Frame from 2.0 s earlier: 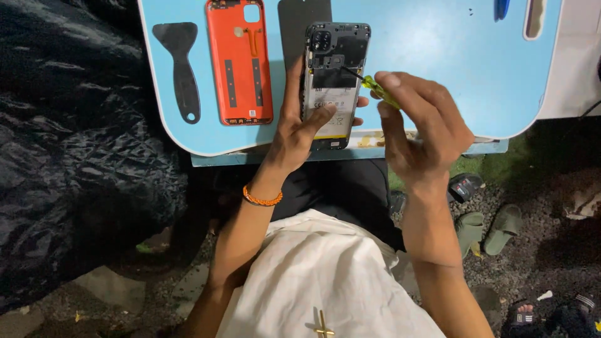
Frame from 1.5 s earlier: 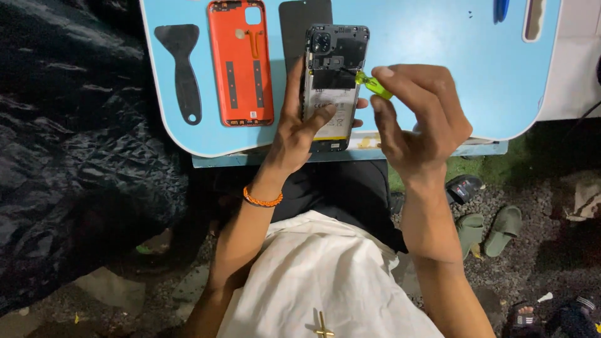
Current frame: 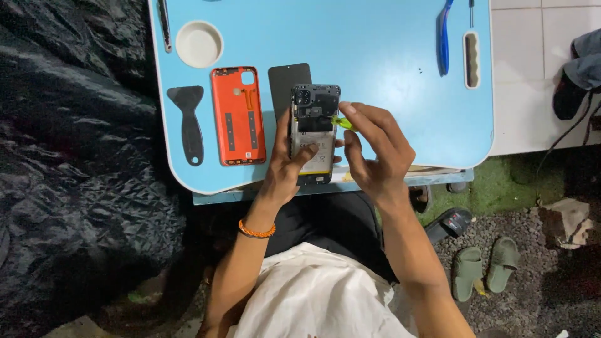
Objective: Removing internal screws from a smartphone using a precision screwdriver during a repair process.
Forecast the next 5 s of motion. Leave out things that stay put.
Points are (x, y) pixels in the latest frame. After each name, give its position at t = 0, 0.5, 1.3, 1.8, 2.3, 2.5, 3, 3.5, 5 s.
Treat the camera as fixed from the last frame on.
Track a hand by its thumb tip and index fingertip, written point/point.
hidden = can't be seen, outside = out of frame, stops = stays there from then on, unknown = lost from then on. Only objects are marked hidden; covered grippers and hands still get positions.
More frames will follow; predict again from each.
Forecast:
yellow-green handled screwdriver: (342, 122) (340, 125) (333, 125) (336, 127) (331, 123) (332, 124) (337, 126) (349, 125) (448, 93)
left hand: (316, 147)/(299, 102) (316, 147)/(296, 103) (314, 142)/(296, 98) (316, 145)/(298, 99) (315, 143)/(297, 99) (314, 144)/(296, 101) (314, 146)/(295, 101) (323, 147)/(302, 99) (312, 148)/(319, 126)
right hand: (345, 128)/(341, 112) (344, 132)/(341, 117) (335, 136)/(335, 121) (342, 137)/(337, 120) (340, 132)/(331, 121) (337, 130)/(337, 123) (340, 127)/(341, 115) (344, 130)/(353, 112) (458, 98)/(476, 91)

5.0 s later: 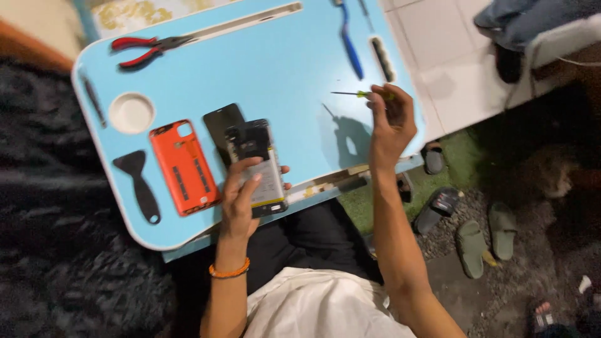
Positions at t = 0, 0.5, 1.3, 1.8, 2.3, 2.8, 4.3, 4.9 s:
opened smartphone with exposed battery: (259, 167) (245, 163) (248, 159) (245, 159) (243, 160) (246, 160) (251, 161) (251, 160)
yellow-green handled screwdriver: (364, 94) (298, 153) (299, 159) (297, 165) (298, 169) (303, 170) (323, 164) (343, 166)
left hand: (256, 176)/(256, 155) (257, 170)/(259, 161) (261, 168)/(262, 163) (264, 171)/(265, 166) (267, 168)/(270, 166) (270, 169)/(276, 163) (262, 175)/(211, 137) (240, 169)/(240, 139)
right hand: (374, 95)/(386, 86) (315, 150)/(322, 139) (316, 160)/(327, 149) (313, 164)/(322, 154) (313, 172)/(321, 161) (321, 174)/(326, 160) (345, 168)/(353, 152) (366, 173)/(375, 156)

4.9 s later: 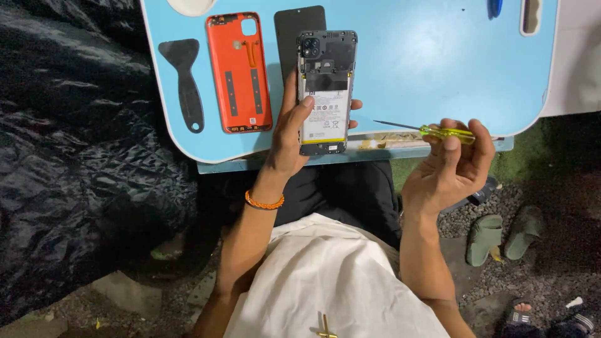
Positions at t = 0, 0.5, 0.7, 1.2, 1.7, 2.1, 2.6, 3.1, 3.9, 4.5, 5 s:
opened smartphone with exposed battery: (326, 92) (326, 93) (327, 94) (327, 94) (327, 94) (326, 92) (327, 91) (319, 88) (323, 78) stops
yellow-green handled screwdriver: (427, 130) (401, 155) (374, 167) (344, 169) (340, 169) (329, 170) (329, 166) (322, 162) (303, 150) stops
left hand: (312, 100)/(318, 61) (318, 105)/(315, 60) (318, 108)/(316, 61) (323, 114)/(320, 64) (322, 110)/(315, 56) (322, 117)/(316, 68) (321, 113)/(311, 64) (291, 90)/(309, 57) (289, 75)/(340, 57) stops
right hand: (456, 146)/(476, 128) (425, 161)/(443, 149) (390, 177)/(406, 165) (358, 181)/(365, 172) (346, 178)/(356, 170) (346, 183)/(343, 179) (341, 187)/(344, 170) (352, 172)/(334, 163) (313, 163)/(309, 153) (325, 169)/(313, 152) (338, 152)/(316, 151)

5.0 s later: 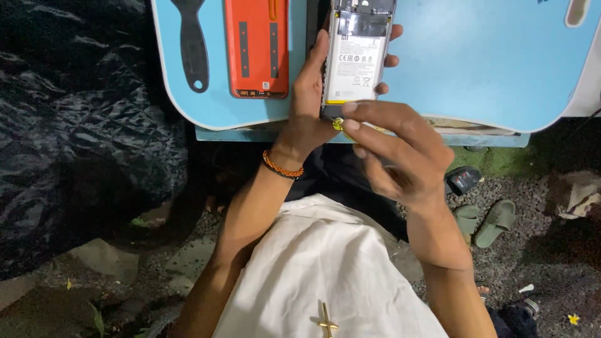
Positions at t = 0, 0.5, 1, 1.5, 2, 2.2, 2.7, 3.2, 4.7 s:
yellow-green handled screwdriver: (339, 125) (345, 129) (338, 128) (337, 129) (339, 127) (339, 125) (339, 126) (337, 126) (344, 138)
right hand: (374, 131)/(351, 127) (370, 129)/(356, 122) (352, 147)/(349, 136) (350, 147)/(349, 133) (350, 144)/(346, 137) (382, 137)/(348, 128) (354, 156)/(348, 132) (362, 151)/(343, 131) (337, 136)/(337, 128)

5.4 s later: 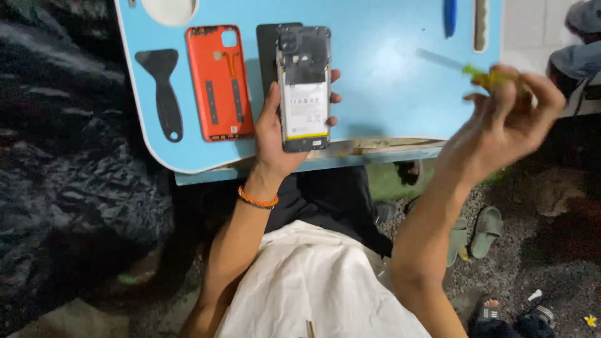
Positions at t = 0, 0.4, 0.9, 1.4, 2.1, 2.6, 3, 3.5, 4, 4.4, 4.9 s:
opened smartphone with exposed battery: (304, 87) (302, 92) (303, 95) (315, 108) (316, 106) (321, 108) (318, 107) (320, 102) stops
yellow-green handled screwdriver: (472, 71) (467, 45) (464, 46) (452, 62) (385, 95) (370, 100) (368, 104) (364, 113) (363, 119) (364, 120) (363, 124)
left hand: (276, 84)/(320, 61) (276, 83)/(311, 57) (277, 87)/(306, 59) (287, 94)/(304, 64) (294, 97)/(309, 86) (323, 107)/(328, 98) (316, 103)/(318, 104) (322, 105)/(324, 101) (320, 108)/(322, 103) (321, 109)/(322, 103) (324, 109)/(327, 103)
right hand: (507, 84)/(519, 80) (489, 46)/(501, 48) (484, 44)/(492, 49) (476, 62)/(483, 66) (411, 92)/(421, 84) (393, 98)/(408, 89) (390, 100)/(404, 92) (378, 118)/(400, 110) (378, 128)/(396, 120) (380, 129)/(391, 119) (373, 131)/(383, 123)

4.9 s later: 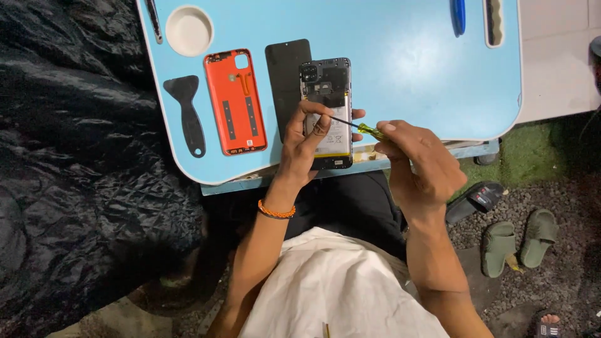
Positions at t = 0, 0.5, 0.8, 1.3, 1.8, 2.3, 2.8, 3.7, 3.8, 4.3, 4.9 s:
opened smartphone with exposed battery: (326, 113) (325, 111) (325, 110) (326, 112) (325, 111) (324, 112) (324, 113) (322, 110) (319, 109) (312, 108) (312, 109)
yellow-green handled screwdriver: (367, 130) (369, 128) (365, 131) (367, 132) (367, 125) (370, 125) (374, 125) (433, 109) (434, 108) (431, 102) (429, 83)
left hand: (329, 118)/(332, 112) (324, 119)/(328, 113) (322, 114)/(327, 108) (321, 117)/(329, 110) (321, 116)/(329, 108) (325, 117)/(331, 104) (323, 118)/(318, 76) (295, 98)/(324, 71) (294, 97)/(322, 70) (288, 97)/(317, 70) (288, 97)/(330, 76)
right hand: (379, 136)/(385, 128) (385, 134)/(395, 126) (382, 138)/(394, 134) (384, 139)/(394, 135) (384, 134)/(399, 113) (385, 136)/(401, 116) (394, 135)/(408, 115) (475, 110)/(470, 93) (474, 106)/(467, 90) (461, 103)/(464, 80) (460, 97)/(489, 69)

